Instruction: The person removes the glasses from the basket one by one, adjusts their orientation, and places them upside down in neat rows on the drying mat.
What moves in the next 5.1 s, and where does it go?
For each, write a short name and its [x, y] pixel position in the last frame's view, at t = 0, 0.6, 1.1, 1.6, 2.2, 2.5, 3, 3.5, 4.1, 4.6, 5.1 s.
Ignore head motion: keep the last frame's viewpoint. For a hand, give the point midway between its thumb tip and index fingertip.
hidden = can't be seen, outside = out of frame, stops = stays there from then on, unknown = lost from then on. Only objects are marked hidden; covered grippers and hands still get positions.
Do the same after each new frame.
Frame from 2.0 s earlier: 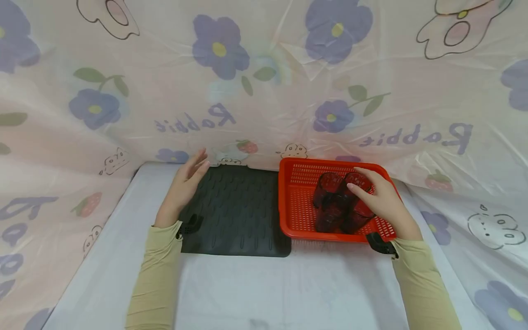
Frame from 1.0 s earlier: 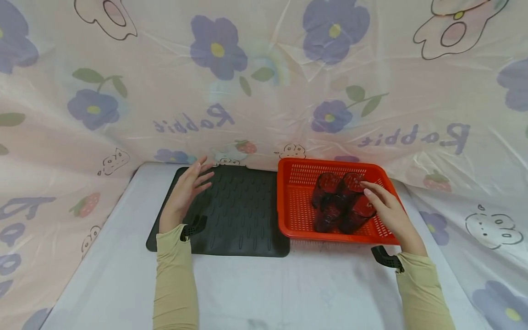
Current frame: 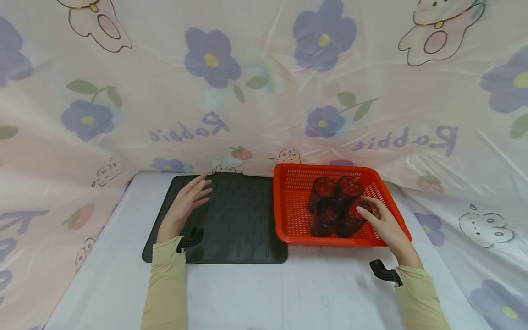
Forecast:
dark blue translucent glass: [355, 219] [355, 218] [355, 219] [354, 218] [360, 209] [364, 200] [365, 187] [355, 177] [321, 173] [298, 180] [281, 185]
right hand: [365, 203] [359, 209] [360, 209] [359, 208] [366, 197] [372, 188] [372, 176] [366, 162] [328, 159] [304, 168] [287, 173]

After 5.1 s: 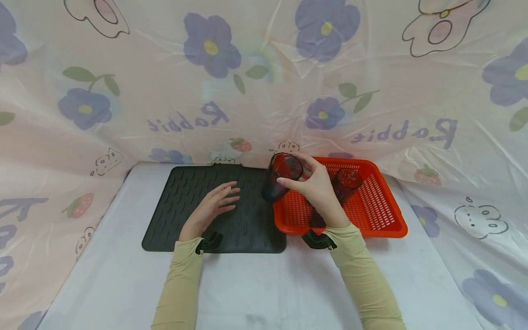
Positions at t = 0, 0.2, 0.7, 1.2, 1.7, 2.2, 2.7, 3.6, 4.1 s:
dark blue translucent glass: [281, 177] [274, 179] [264, 186] [260, 189] [260, 188] [258, 189] [253, 189] [248, 190] [246, 190]
left hand: [235, 186] [238, 187] [243, 190] [248, 195] [250, 195] [248, 192] [237, 190] [231, 187] [230, 186]
right hand: [287, 165] [279, 168] [269, 175] [266, 178] [266, 177] [268, 179] [269, 183] [267, 192] [266, 193]

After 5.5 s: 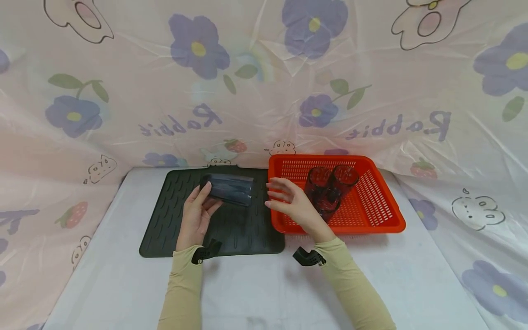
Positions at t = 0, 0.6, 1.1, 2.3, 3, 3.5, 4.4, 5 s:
dark blue translucent glass: [227, 189] [225, 192] [213, 196] [183, 201] [170, 200] [160, 200] stops
left hand: [211, 184] [207, 186] [195, 189] [167, 195] [156, 193] [149, 193] [150, 192] [154, 190]
right hand: [271, 191] [289, 184] [313, 177] [345, 186] [344, 190] [339, 192] stops

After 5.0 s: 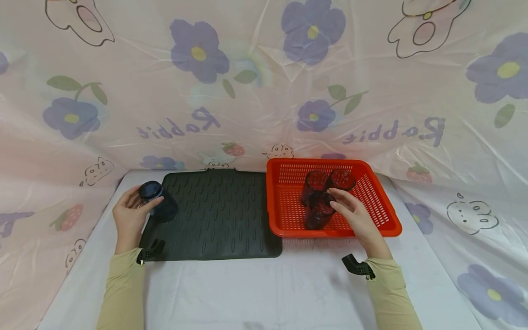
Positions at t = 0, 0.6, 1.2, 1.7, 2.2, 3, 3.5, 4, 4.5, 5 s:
dark blue translucent glass: [320, 211] [320, 211] [320, 212] [321, 211] [320, 211] [319, 212] [319, 212] [318, 212] [317, 208] [314, 199]
right hand: [334, 197] [329, 201] [326, 202] [324, 202] [322, 205] [319, 205] [318, 206] [316, 204] [317, 198] [316, 187]

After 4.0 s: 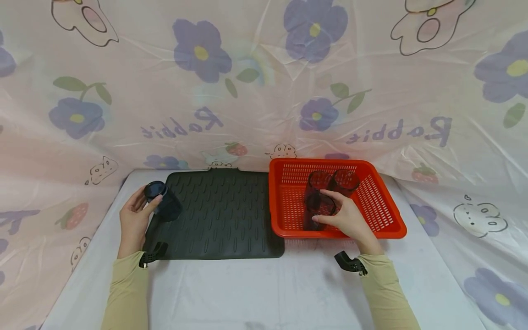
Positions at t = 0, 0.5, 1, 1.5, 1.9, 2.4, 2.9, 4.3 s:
dark blue translucent glass: [319, 212] [319, 208] [315, 198] [311, 190] [302, 189] [291, 192] [283, 191] [263, 197]
right hand: [319, 205] [320, 198] [318, 187] [314, 178] [306, 176] [293, 179] [287, 178] [271, 183]

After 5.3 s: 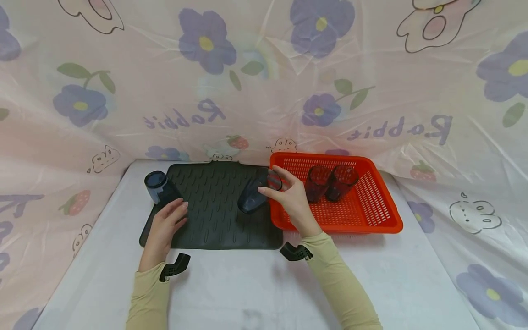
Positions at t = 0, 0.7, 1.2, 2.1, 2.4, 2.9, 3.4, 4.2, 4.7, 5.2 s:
dark blue translucent glass: [259, 192] [255, 189] [252, 190] [249, 192] [249, 191] [246, 191] [242, 191] [239, 190] stops
left hand: [184, 202] [206, 200] [225, 200] [234, 198] [235, 198] [237, 201] [230, 198] [224, 189] [221, 181] [220, 177]
right hand: [268, 177] [267, 175] [265, 175] [262, 177] [264, 176] [264, 176] [260, 181] [259, 188] [258, 194] [254, 198]

